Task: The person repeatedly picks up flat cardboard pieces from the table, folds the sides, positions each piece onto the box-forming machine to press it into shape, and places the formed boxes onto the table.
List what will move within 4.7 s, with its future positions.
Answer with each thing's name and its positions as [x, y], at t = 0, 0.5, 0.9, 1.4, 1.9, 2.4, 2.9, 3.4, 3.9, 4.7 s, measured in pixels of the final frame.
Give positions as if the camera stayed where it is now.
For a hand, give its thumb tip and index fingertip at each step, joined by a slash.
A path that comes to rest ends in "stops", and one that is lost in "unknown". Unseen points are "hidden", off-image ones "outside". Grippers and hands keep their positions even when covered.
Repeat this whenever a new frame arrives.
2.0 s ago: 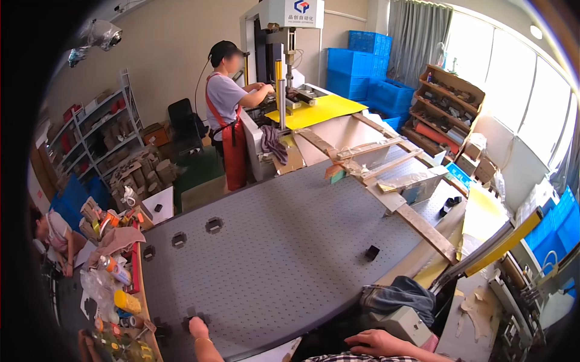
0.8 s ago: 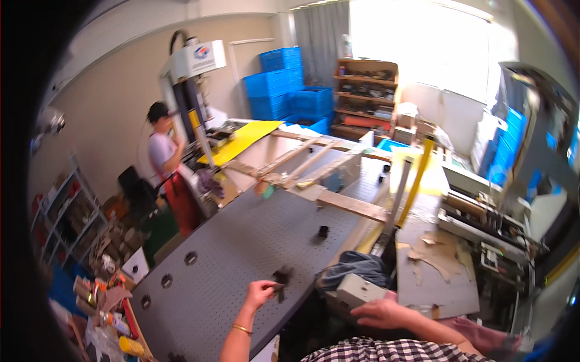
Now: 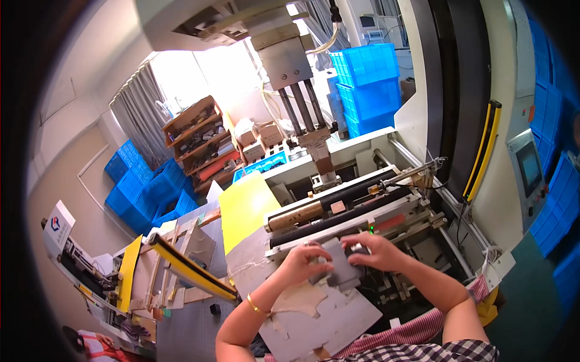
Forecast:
black cardboard box piece: [339, 263] [335, 193] hidden hidden hidden hidden hidden hidden [214, 266] [214, 266]
black cardboard box piece: hidden hidden hidden hidden outside outside [342, 310] [337, 222] [216, 320] [216, 320]
left hand: [330, 269]/[329, 259] [325, 180]/[315, 155] [293, 276]/[289, 265] outside outside outside [332, 326]/[334, 317] [326, 213]/[319, 191] [326, 199]/[304, 167] outside
right hand: [351, 259]/[344, 241] [337, 176]/[331, 151] [335, 322]/[331, 321] outside outside outside/[266, 358] [353, 318]/[344, 297] [343, 207]/[339, 187] [361, 170]/[358, 163] outside

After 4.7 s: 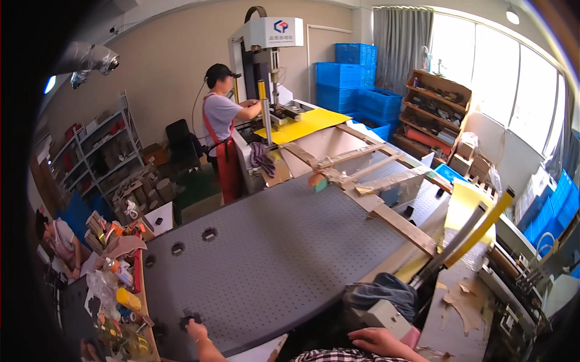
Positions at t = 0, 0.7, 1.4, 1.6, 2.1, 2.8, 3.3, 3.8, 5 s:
black cardboard box piece: [191, 321] [299, 308] hidden hidden [547, 270] hidden hidden hidden hidden
black cardboard box piece: [159, 329] [159, 329] [159, 329] [159, 329] [159, 329] [159, 329] [188, 324] [239, 298] [518, 307]
left hand: [200, 325]/[194, 321] [292, 295]/[293, 295] [482, 352]/[488, 348] [486, 337]/[497, 328] [527, 264]/[536, 243] [405, 278]/[406, 273] [188, 331]/[183, 325] [239, 302]/[241, 302] [506, 308]/[517, 295]
right hand: [355, 343]/[350, 335] [365, 354]/[362, 343] [485, 358]/[492, 344] [496, 339]/[508, 324] [534, 268]/[540, 256] [431, 361]/[426, 357] [340, 339]/[333, 332] [340, 352]/[333, 341] [513, 314]/[525, 297]

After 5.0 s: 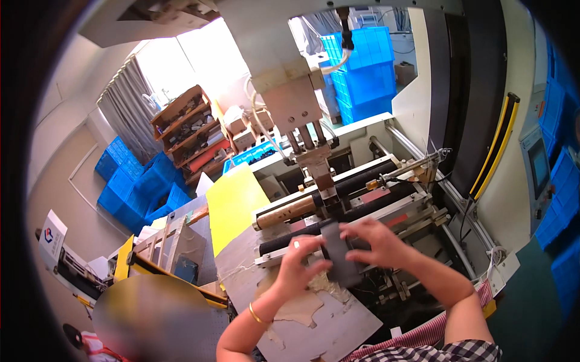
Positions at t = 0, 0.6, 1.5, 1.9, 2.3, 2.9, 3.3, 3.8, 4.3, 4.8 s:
black cardboard box piece: [339, 253] [207, 315] stops
black cardboard box piece: hidden hidden outside outside outside [336, 331] [332, 215] [321, 186] stops
left hand: [329, 265]/[324, 242] [318, 198]/[293, 165] outside outside outside [326, 333]/[326, 324] [320, 220]/[313, 196] [317, 205]/[296, 176] outside outside
right hand: [351, 257]/[343, 225] [357, 166]/[355, 155] [247, 344]/[244, 342] [255, 331]/[254, 327] [261, 347]/[254, 342] [349, 323]/[338, 304] [339, 208]/[335, 190] [358, 181]/[354, 176] outside outside

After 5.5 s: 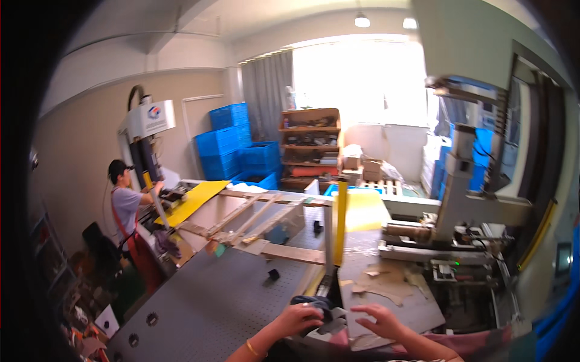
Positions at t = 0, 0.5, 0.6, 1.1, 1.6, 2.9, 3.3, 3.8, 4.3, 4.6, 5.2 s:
black cardboard box piece: [328, 319] [481, 267] [480, 256] [461, 211] [255, 302] stops
black cardboard box piece: hidden hidden hidden hidden hidden outside [342, 329] [431, 309] [440, 237] [443, 226] hidden
left hand: [321, 323]/[321, 317] [427, 304]/[431, 298] [425, 297]/[430, 287] [438, 219]/[434, 203] [433, 248]/[435, 226] outside [326, 332]/[332, 328] [423, 310]/[424, 305] [439, 231]/[436, 216] [442, 217]/[442, 195] [296, 296]/[296, 294]
right hand: [357, 322]/[352, 310] [435, 309]/[431, 296] [439, 298]/[440, 282] [450, 221]/[448, 212] [454, 253]/[447, 256] [279, 361]/[273, 357] [367, 317]/[361, 306] [440, 305]/[435, 293] [449, 231]/[450, 219] [451, 216]/[453, 201] [385, 332]/[379, 333]

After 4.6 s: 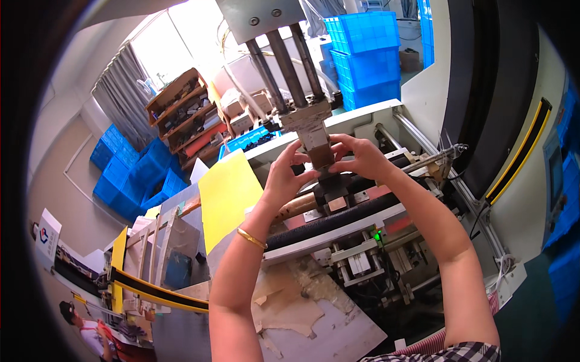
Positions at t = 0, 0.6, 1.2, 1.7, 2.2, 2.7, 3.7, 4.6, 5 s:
black cardboard box piece: [330, 182] hidden hidden hidden hidden hidden [195, 324] stops
black cardboard box piece: outside outside outside outside outside [345, 315] hidden hidden hidden
left hand: [318, 176]/[302, 138] [217, 348]/[217, 343] outside outside outside [330, 307]/[329, 291] [292, 266]/[280, 237] outside outside
right hand: [333, 169]/[325, 139] outside outside outside outside [351, 298]/[345, 271] [331, 284]/[323, 284] outside outside

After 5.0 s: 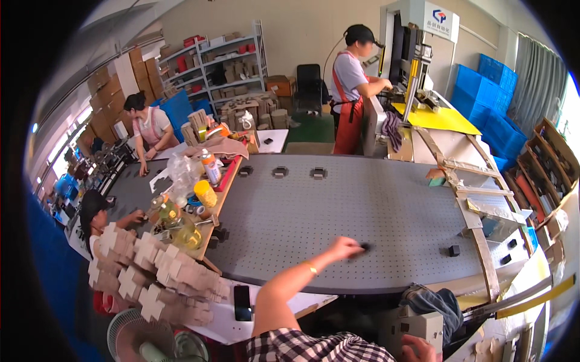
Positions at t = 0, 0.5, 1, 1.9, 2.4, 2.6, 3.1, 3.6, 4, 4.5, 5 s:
black cardboard box piece: [361, 249] outside hidden hidden hidden hidden hidden hidden hidden [541, 335] hidden
black cardboard box piece: [219, 235] [219, 235] [219, 235] [219, 235] [219, 235] [251, 236] [312, 234] hidden hidden hidden hidden
left hand: [361, 250]/[359, 252] outside outside outside [291, 247]/[290, 248] [255, 250]/[251, 243] [309, 240]/[310, 241] outside outside outside unknown
right hand: [407, 347]/[407, 338] outside unknown

